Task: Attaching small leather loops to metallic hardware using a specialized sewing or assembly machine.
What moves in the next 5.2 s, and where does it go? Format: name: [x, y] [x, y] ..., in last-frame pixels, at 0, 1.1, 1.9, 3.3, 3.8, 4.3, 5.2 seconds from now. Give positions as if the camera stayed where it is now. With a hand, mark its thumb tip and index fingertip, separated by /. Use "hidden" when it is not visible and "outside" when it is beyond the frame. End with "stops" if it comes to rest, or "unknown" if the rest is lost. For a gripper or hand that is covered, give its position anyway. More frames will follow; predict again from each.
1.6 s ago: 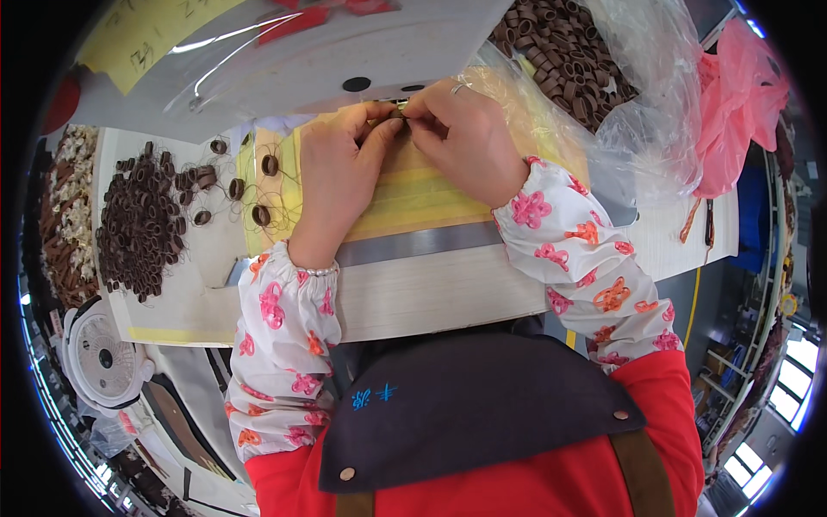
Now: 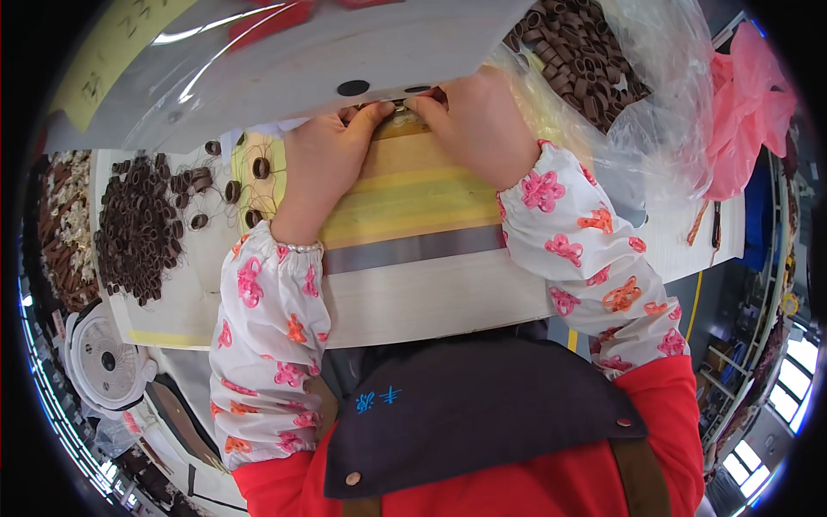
brown leather loop: [399, 106] [302, 164] [242, 207] stops
brown leather loop: hidden hidden [442, 115] [396, 147] [425, 141] [409, 112] [404, 103]
left hand: [390, 108]/[373, 120] [281, 179]/[274, 191] [373, 120]/[365, 107] [422, 155]/[408, 152] [419, 146]/[395, 142] [401, 120]/[389, 110] [394, 103]/[380, 104]
right hand: [420, 103]/[431, 97] [570, 94]/[584, 86] [452, 133]/[440, 104] [427, 169]/[420, 152] [423, 148]/[427, 131] [419, 121]/[422, 102] [420, 100]/[425, 90]

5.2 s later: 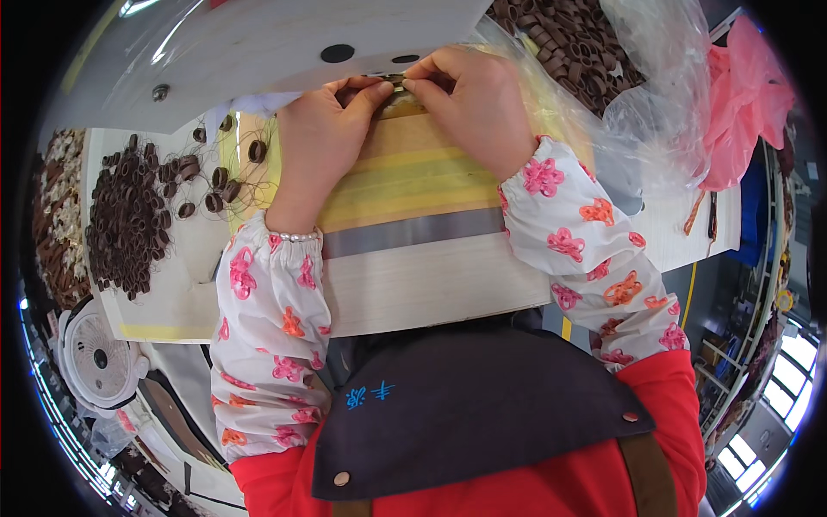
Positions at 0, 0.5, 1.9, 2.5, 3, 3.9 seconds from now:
brown leather loop: [397, 85] [403, 81] [230, 186] stops
brown leather loop: hidden hidden [430, 116] [393, 112] [399, 89] [392, 85]
left hand: [387, 85]/[373, 87] [391, 86]/[374, 89] [383, 132]/[393, 117] [388, 120]/[385, 103] [386, 91]/[363, 117] [380, 88]/[365, 105]
right hand: [414, 82]/[419, 72] [423, 80]/[434, 76] [406, 141]/[415, 131] [400, 112]/[415, 114] [415, 86]/[422, 77] [409, 83]/[420, 77]

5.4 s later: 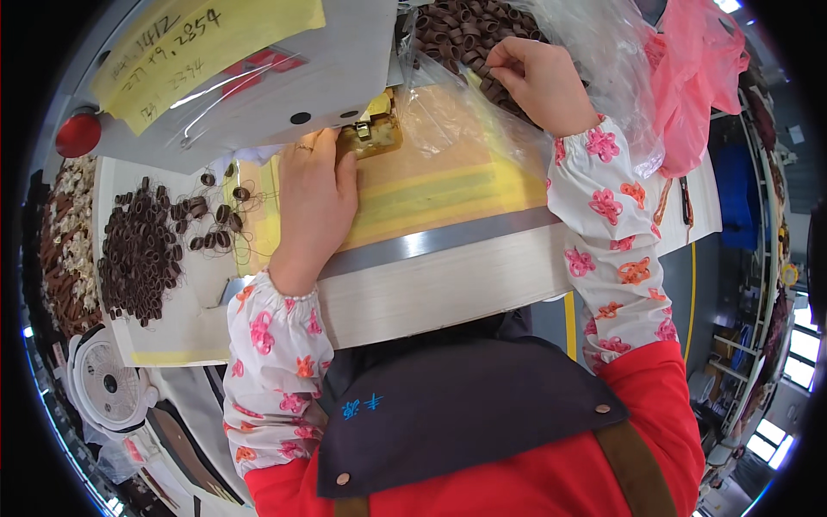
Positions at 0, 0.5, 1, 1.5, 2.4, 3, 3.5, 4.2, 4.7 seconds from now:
brown leather loop: hidden [493, 89] hidden hidden [339, 171] [367, 144] [369, 129] [368, 129] [361, 128]
left hand: [343, 154]/[336, 131] [346, 142]/[339, 141] [350, 152]/[350, 145] [355, 154]/[353, 148] [363, 172]/[357, 168] [362, 152]/[357, 146] [363, 135]/[353, 136] [356, 131]/[347, 133] [354, 135]/[338, 138]
right hand: [502, 69]/[499, 61] [506, 90]/[498, 77] [515, 80]/[508, 71] [515, 64]/[509, 51] [373, 183]/[356, 162] [377, 151]/[382, 136] [382, 127]/[387, 118] stops

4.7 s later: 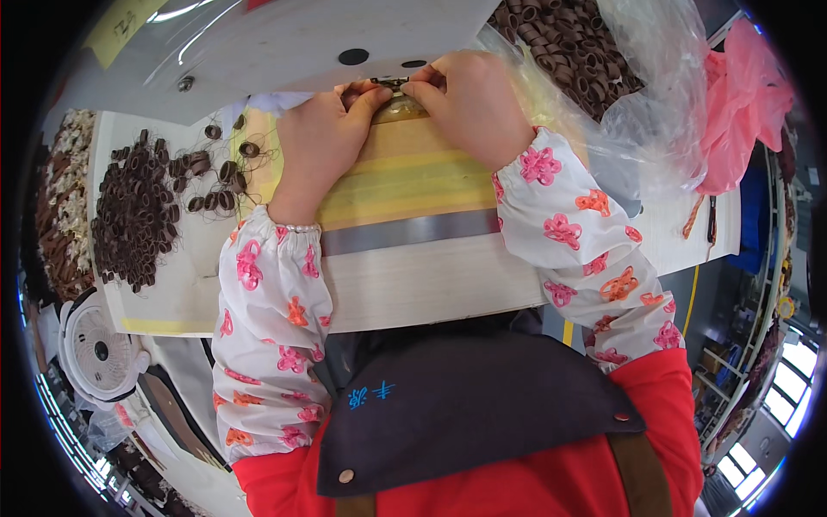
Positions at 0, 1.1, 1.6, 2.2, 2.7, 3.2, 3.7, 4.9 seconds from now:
brown leather loop: [395, 87] [260, 172] stops
brown leather loop: hidden hidden hidden [414, 104] [408, 95] stops
left hand: [388, 93]/[366, 94] [423, 143]/[421, 145] [433, 114]/[435, 108] [408, 122]/[408, 101] [400, 103]/[382, 106] [394, 93]/[380, 107] [392, 95]/[374, 116] [394, 89]/[378, 104]
right hand: [417, 86]/[426, 80] [436, 94]/[442, 97] [443, 155]/[443, 151] [420, 112]/[436, 114] [422, 96]/[432, 90] [425, 89]/[432, 86] stops

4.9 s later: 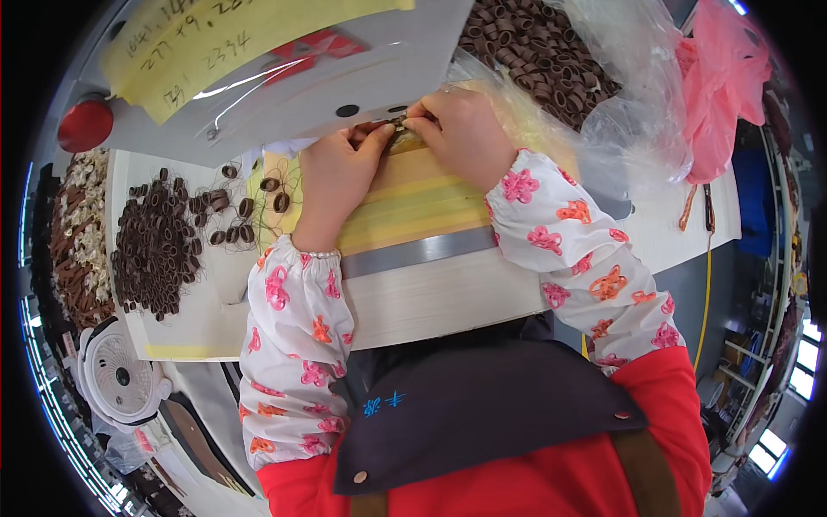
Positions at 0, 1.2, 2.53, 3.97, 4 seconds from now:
brown leather loop: [399, 124] [268, 186] stops
brown leather loop: hidden hidden [395, 150] [401, 123] [401, 123]
left hand: [388, 125]/[376, 140] [383, 137]/[366, 134] [403, 154]/[394, 151] [390, 125]/[378, 129] [390, 126]/[378, 130]
right hand: [412, 121]/[419, 116] [461, 82]/[448, 68] [413, 166]/[411, 143] [414, 121]/[419, 116] [415, 121]/[422, 117]

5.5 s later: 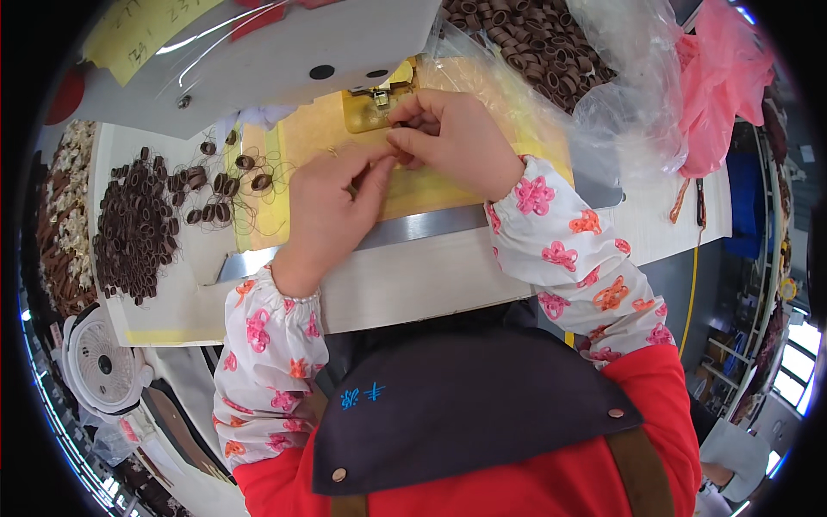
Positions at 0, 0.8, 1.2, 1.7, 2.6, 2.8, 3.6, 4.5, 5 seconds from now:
brown leather loop: [402, 155] [379, 118] [385, 108] [383, 106] [383, 104] [381, 104] [292, 153] [292, 138] hidden
brown leather loop: hidden hidden hidden hidden hidden hidden [504, 52] [393, 128] [380, 123]
left hand: [382, 158]/[391, 143] [374, 128]/[367, 123] [373, 108]/[351, 140] [369, 105]/[359, 118] [371, 108]/[356, 116] [369, 108]/[355, 117] [266, 154]/[260, 155] [394, 148]/[386, 121] [382, 123]/[371, 122]
right hand: [391, 140]/[395, 126] [393, 120]/[403, 112] [400, 100]/[407, 98] [399, 97]/[406, 95] [395, 100]/[405, 96] [394, 99]/[402, 95] [522, 58]/[512, 40] [401, 124]/[397, 109] [399, 131]/[391, 113]

